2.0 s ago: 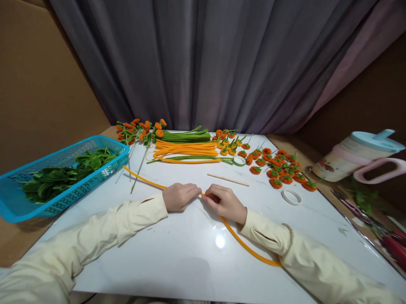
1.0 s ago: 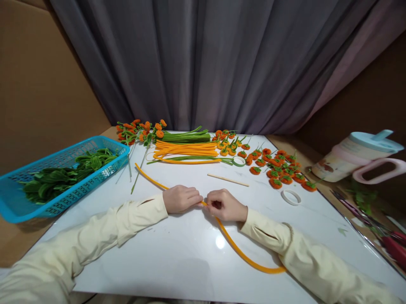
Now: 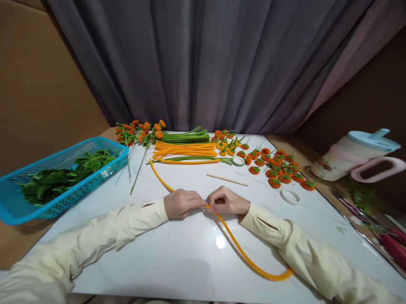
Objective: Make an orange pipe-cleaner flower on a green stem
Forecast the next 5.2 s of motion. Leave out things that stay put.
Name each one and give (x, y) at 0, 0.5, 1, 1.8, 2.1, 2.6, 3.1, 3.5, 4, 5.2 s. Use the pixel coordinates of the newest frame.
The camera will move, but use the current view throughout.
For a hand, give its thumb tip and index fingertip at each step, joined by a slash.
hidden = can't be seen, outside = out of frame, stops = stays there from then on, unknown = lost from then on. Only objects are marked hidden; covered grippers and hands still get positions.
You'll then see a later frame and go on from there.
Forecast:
long joined orange pipe cleaner: (207, 207) (206, 207) (206, 207) (205, 209) (205, 208) (205, 210) (208, 202) (205, 196) (198, 193) (193, 177)
wooden stick: (227, 180) (227, 180) (227, 180) (227, 180) (227, 180) (227, 180) (227, 180) (227, 180) (227, 180) (220, 196)
left hand: (200, 206)/(207, 206) (201, 206)/(203, 207) (202, 208)/(205, 206) (198, 206)/(199, 211) (203, 209)/(201, 210) (203, 213)/(200, 216) (202, 200)/(204, 193) (205, 186)/(205, 197) (202, 185)/(199, 191) (190, 171)/(186, 178)
right hand: (208, 212)/(215, 213) (207, 212)/(214, 213) (208, 212)/(215, 213) (207, 213)/(213, 215) (208, 213)/(213, 214) (208, 215)/(214, 216) (210, 207)/(214, 210) (206, 205)/(210, 208) (217, 180)/(216, 180) (208, 198)/(208, 200)

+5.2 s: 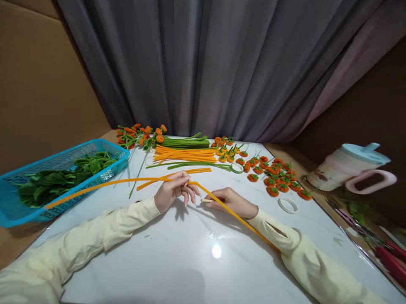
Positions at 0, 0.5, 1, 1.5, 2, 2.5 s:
long joined orange pipe cleaner: (193, 183) (196, 183) (197, 186) (201, 193) stops
wooden stick: (219, 203) (231, 191) (221, 204) (215, 213) stops
left hand: (190, 177)/(186, 184) (194, 182)/(198, 184) (197, 185)/(200, 189) (201, 193)/(203, 197) stops
right hand: (207, 205)/(207, 207) (223, 173)/(215, 178) (214, 184)/(208, 193) (204, 194)/(202, 208) (205, 193)/(208, 211) (205, 193)/(205, 209)

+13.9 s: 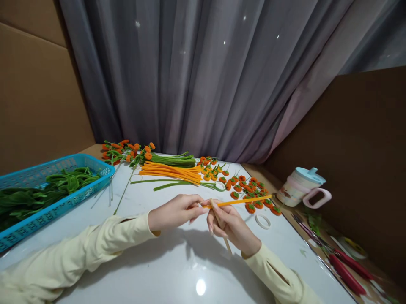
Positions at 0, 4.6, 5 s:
long joined orange pipe cleaner: (209, 206) (248, 144) (210, 131)
wooden stick: (221, 229) (266, 151) (233, 133)
left hand: (207, 210)/(206, 213) (182, 164)/(185, 151) (210, 216)/(206, 226)
right hand: (214, 203)/(201, 205) (256, 143)/(250, 145) (222, 125)/(214, 126)

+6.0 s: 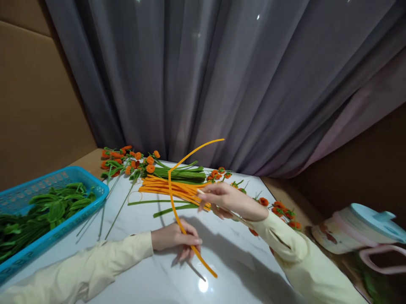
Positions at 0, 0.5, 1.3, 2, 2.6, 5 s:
long joined orange pipe cleaner: (170, 172) (171, 176) (173, 200) stops
wooden stick: (225, 209) (211, 246) stops
small orange flower head with green base: hidden hidden (215, 176) (206, 189) (203, 196) (220, 185)
left hand: (203, 241)/(198, 251) (194, 221)/(192, 229) (209, 188)/(203, 169) (209, 179)/(212, 183) (210, 180)/(203, 199) (222, 185)/(220, 187)
right hand: (199, 196)/(199, 204) (208, 231)/(204, 235) (216, 180)/(215, 187) (213, 199)/(211, 203) (215, 196)/(210, 195) unknown

